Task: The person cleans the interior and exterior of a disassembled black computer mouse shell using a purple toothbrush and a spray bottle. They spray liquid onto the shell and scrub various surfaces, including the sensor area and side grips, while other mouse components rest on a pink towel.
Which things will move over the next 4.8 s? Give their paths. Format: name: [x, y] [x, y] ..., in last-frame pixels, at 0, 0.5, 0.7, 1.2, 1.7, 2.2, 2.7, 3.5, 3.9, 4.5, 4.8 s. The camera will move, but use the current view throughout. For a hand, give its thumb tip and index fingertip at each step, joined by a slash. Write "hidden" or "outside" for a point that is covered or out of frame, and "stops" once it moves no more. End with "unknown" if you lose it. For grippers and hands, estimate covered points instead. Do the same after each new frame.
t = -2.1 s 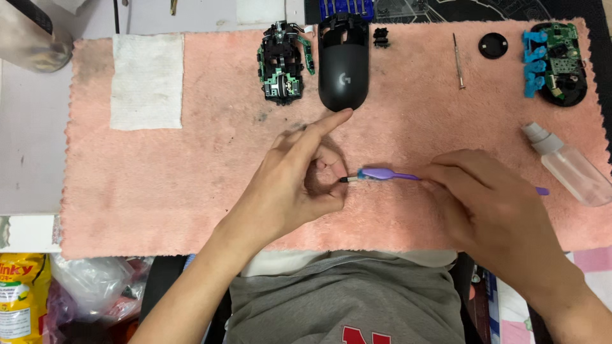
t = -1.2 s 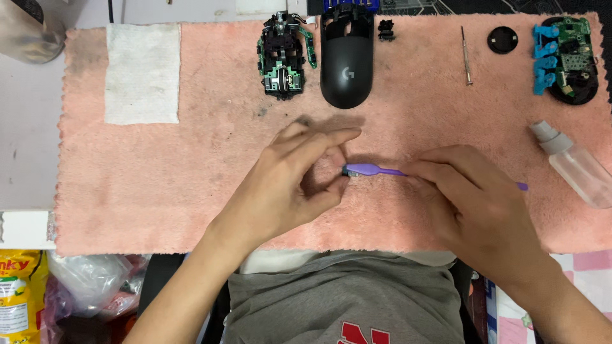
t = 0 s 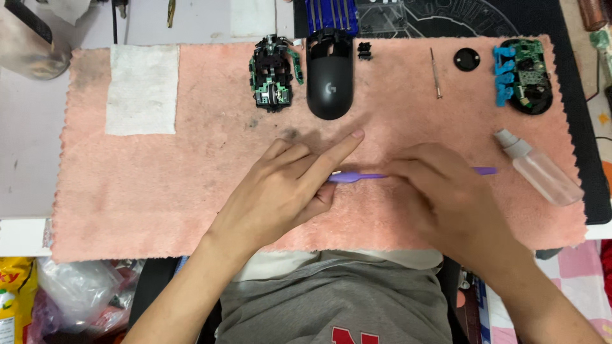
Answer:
purple toothbrush: [409, 174] [408, 167] [422, 163] [414, 169] [423, 168] [406, 175] [432, 166] [420, 167] [405, 168] [419, 165] [423, 163]
left hand: [321, 174]/[354, 136] [316, 176]/[355, 135] [323, 175]/[341, 153] [328, 189]/[354, 129] [325, 192]/[348, 126] [326, 185]/[333, 119] [329, 186]/[331, 126] [335, 188]/[337, 153] [332, 188]/[329, 169] [326, 187]/[332, 167] [327, 188]/[329, 166]
right hand: [402, 180]/[380, 166] [390, 173]/[383, 161] [408, 165]/[394, 156] [405, 173]/[389, 166] [406, 173]/[392, 168] [391, 179]/[376, 176] [420, 168]/[399, 163] [407, 167]/[390, 161] [382, 175]/[374, 163] [408, 168]/[388, 164] [406, 162]/[393, 158]

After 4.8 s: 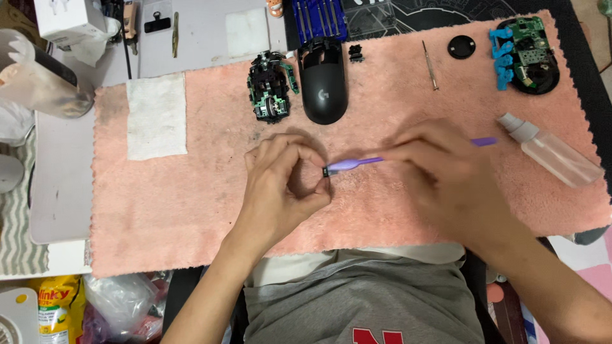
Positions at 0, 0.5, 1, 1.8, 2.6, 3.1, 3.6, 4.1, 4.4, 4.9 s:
purple toothbrush: [411, 155] [438, 138] [428, 147] [407, 157] [409, 165] [410, 167] [406, 164] [403, 164] [405, 164] [411, 158]
small USB receiver: [326, 172] [327, 166] [332, 169] [329, 174] [471, 44] [458, 47] stops
black mouse shell: [322, 82] [322, 82] [322, 82] [322, 82] [322, 82] [322, 82] [320, 84] [325, 75] [294, 111] [301, 149]
left hand: [323, 189]/[322, 167] [325, 183]/[325, 164] [335, 177]/[335, 131] [339, 172]/[325, 126] [486, 37]/[492, 30] [468, 33]/[473, 32] [342, 129]/[306, 59] [344, 106]/[310, 71] [305, 152]/[262, 84] [252, 142]/[288, 111]
right hand: [396, 156]/[382, 154] [430, 136]/[409, 133] [418, 148]/[400, 143] [410, 153]/[382, 155] [415, 163]/[399, 159] [416, 164]/[399, 159] [408, 171]/[381, 162] [394, 172]/[377, 164] [398, 170]/[377, 164] [450, 139]/[436, 119]

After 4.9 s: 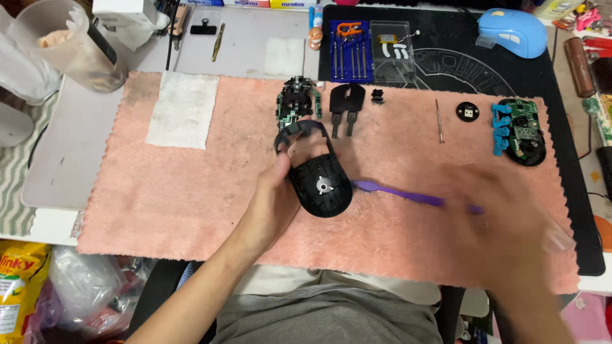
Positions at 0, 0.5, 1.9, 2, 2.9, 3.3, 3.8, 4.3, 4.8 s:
black mouse shell: [315, 170] [316, 185] [310, 184] [312, 187] [321, 203] [310, 197] [315, 192] [323, 191] [323, 203]
clear spray bottle: [553, 232] [550, 208] [347, 261] [342, 261] [381, 254] [375, 282] [381, 281] [378, 278] [387, 263]
left hand: [284, 154]/[318, 134] [277, 148]/[333, 174] [254, 147]/[327, 156] [257, 146]/[329, 157] [299, 164]/[337, 177] [273, 157]/[331, 167] [284, 192]/[326, 150] [323, 238]/[317, 141] [320, 253]/[332, 159]
right hand: [456, 189]/[447, 169] [545, 210]/[552, 170] [336, 261]/[337, 225] [336, 257]/[335, 212] [372, 247]/[378, 205] [366, 264]/[380, 220] [374, 258]/[389, 220] [373, 257]/[382, 223] [382, 242]/[392, 206]

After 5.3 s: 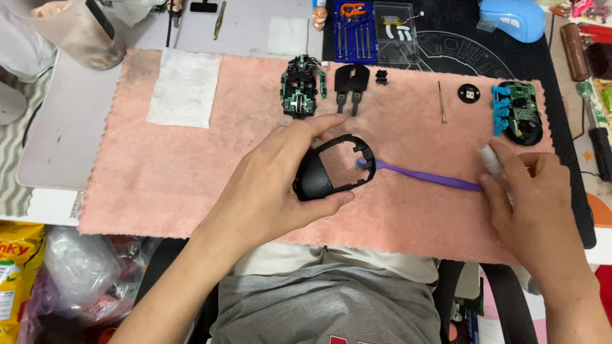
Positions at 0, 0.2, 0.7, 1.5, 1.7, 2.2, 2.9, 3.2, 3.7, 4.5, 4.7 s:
purple toothbrush: [423, 176] [423, 176] [451, 164] [437, 184] [422, 215] [441, 174] [415, 202] [433, 179] [440, 173] [425, 179] [434, 167]
black mouse shell: [334, 167] [342, 168] [348, 156] [369, 179] [366, 172] [363, 169] [359, 165] [355, 162] [355, 155] stops
clear spray bottle: [500, 174] [504, 179] [520, 176] stops
left hand: [345, 200]/[345, 119] [345, 202]/[352, 117] [371, 174]/[345, 115] [388, 241]/[387, 143] [376, 232]/[377, 164] [372, 222]/[373, 155] [361, 215]/[368, 145] [363, 210]/[362, 143] [368, 200]/[355, 129] [368, 192]/[351, 131] [364, 196]/[348, 135]
right hand: [487, 181]/[492, 143] [477, 172]/[482, 146] [447, 164]/[448, 156] [434, 180]/[436, 183] [416, 222]/[409, 217] [441, 170]/[433, 171] [409, 213]/[409, 209] [432, 189]/[435, 192] [440, 168]/[432, 173] [417, 180]/[412, 178] [421, 168]/[426, 170]

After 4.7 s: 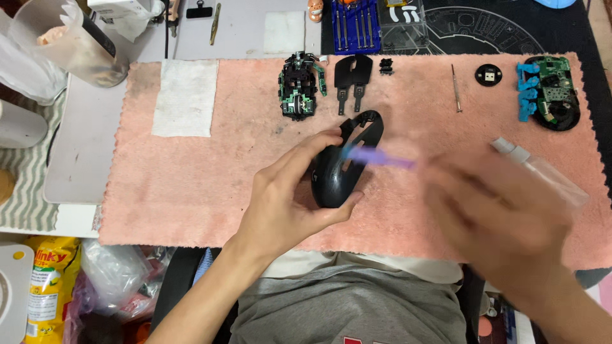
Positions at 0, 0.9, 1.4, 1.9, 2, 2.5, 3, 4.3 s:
purple toothbrush: [435, 169] [430, 184] [428, 177] [392, 208] [419, 177] [388, 202] [380, 211] [433, 153]
black mouse shell: [345, 160] [344, 157] [332, 158] [328, 156] [325, 157] [327, 154] [329, 150] [349, 162]
left hand: [361, 202]/[338, 139] [363, 212]/[341, 146] [352, 192]/[304, 105] [357, 199]/[287, 112] [347, 186]/[286, 112] [348, 192]/[243, 117] [342, 183]/[269, 128] [329, 188]/[333, 152]
right hand: [420, 170]/[425, 173] [424, 185]/[418, 191] [426, 172]/[419, 171] [385, 209]/[377, 206] [419, 169]/[415, 172] [381, 217]/[378, 203] [371, 213]/[357, 206] [431, 158]/[421, 158]

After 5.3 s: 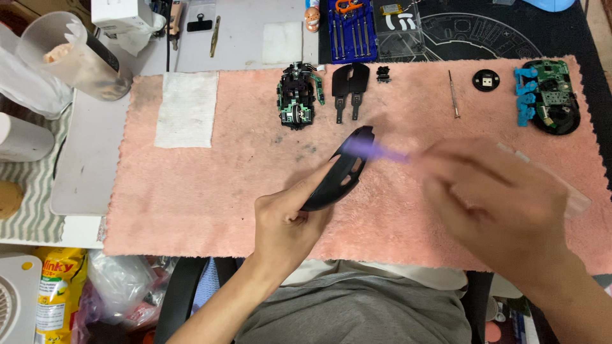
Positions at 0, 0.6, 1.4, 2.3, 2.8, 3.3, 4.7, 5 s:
purple toothbrush: [428, 163] [414, 180] [411, 173] [404, 181] [393, 183] [381, 192] [382, 198] [382, 189]
black mouse shell: [340, 171] [337, 170] [343, 165] [338, 153] [334, 149] [332, 149] [331, 151] [329, 153]
left hand: [326, 199]/[335, 162] [332, 200]/[330, 163] [353, 214]/[340, 149] [345, 201]/[330, 140] [302, 167]/[321, 134] [300, 166]/[322, 133] [294, 166]/[313, 147] [292, 166]/[313, 144]
right hand: [430, 160]/[416, 165] [407, 183]/[404, 182] [407, 173]/[404, 175] [389, 190]/[404, 195] [378, 187]/[383, 189] [373, 198]/[369, 198] [373, 198]/[362, 192] [379, 193]/[371, 187]

